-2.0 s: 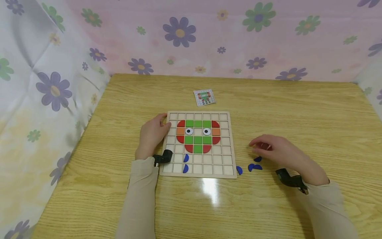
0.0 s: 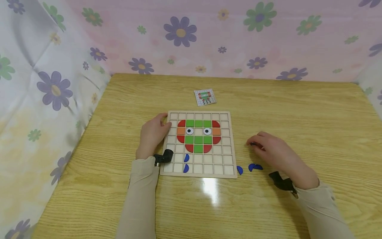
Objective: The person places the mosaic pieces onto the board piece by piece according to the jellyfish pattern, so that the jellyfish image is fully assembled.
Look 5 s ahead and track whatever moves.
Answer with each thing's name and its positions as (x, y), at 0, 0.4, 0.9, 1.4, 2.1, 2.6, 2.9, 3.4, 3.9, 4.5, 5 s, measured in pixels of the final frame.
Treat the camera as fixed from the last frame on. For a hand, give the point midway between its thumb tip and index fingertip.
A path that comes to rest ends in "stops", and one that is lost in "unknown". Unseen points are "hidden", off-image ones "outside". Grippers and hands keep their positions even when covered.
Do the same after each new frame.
blue semicircle mosaic piece: (254, 144) (239, 146) (222, 148) (209, 152) (202, 158) (199, 159) stops
right hand: (253, 146) (240, 149) (222, 151) (210, 153) (203, 157) (201, 158) (201, 158) (200, 158) (200, 159) (200, 159) (213, 152)

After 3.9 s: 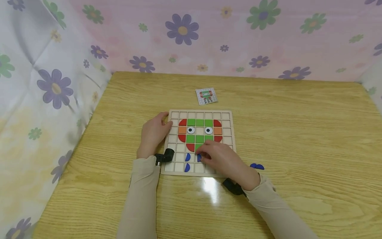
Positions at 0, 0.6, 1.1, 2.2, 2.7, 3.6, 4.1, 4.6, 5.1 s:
blue semicircle mosaic piece: (260, 167) (260, 167) (260, 167) (260, 167) (258, 164) (254, 160) (252, 154) (253, 152) (251, 149)
right hand: (201, 158) (202, 159) (215, 152) (247, 154) (253, 161) (256, 162) (255, 156) (255, 154) (251, 152)

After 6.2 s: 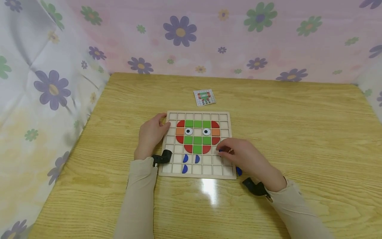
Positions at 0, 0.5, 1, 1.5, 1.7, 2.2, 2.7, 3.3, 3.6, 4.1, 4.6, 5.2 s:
blue semicircle mosaic piece: (223, 150) (206, 159) (199, 167) (198, 171) stops
right hand: (222, 154) (208, 159) (200, 165) (199, 168) (199, 168) (199, 167) (201, 166) (214, 160) (224, 158) (239, 157) (248, 164) (248, 162)

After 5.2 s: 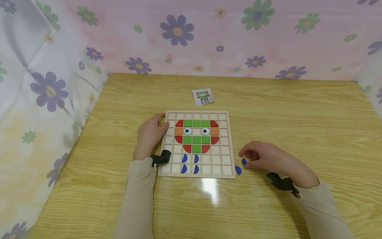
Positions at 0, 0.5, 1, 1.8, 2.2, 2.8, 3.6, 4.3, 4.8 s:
blue semicircle mosaic piece: (244, 162) (244, 158) (244, 153) (241, 149) (240, 146) (233, 143) (222, 145) (213, 151) (207, 155)
right hand: (247, 161) (248, 160) (245, 156) (241, 148) (239, 148) (230, 146) (218, 148) (211, 153) (208, 155)

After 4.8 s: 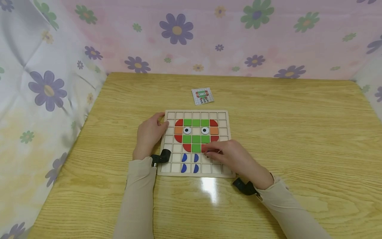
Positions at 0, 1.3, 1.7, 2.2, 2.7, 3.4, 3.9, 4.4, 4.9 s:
blue semicircle mosaic piece: (238, 170) (238, 170) (238, 170) (238, 170) (238, 170) (238, 170) (237, 168) (240, 161) (243, 156)
right hand: (208, 154) (208, 157) (208, 160) (210, 157) (221, 153) (234, 161) (240, 168) (242, 163) (245, 159)

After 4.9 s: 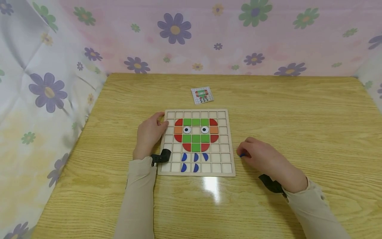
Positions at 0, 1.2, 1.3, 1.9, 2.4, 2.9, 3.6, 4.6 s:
blue semicircle mosaic piece: (243, 155) (244, 143) (244, 143) (225, 160) (213, 165) (212, 166) (210, 168) (208, 167)
right hand: (245, 158) (245, 146) (244, 146) (226, 159) (214, 162) (212, 163) (211, 164) (210, 167)

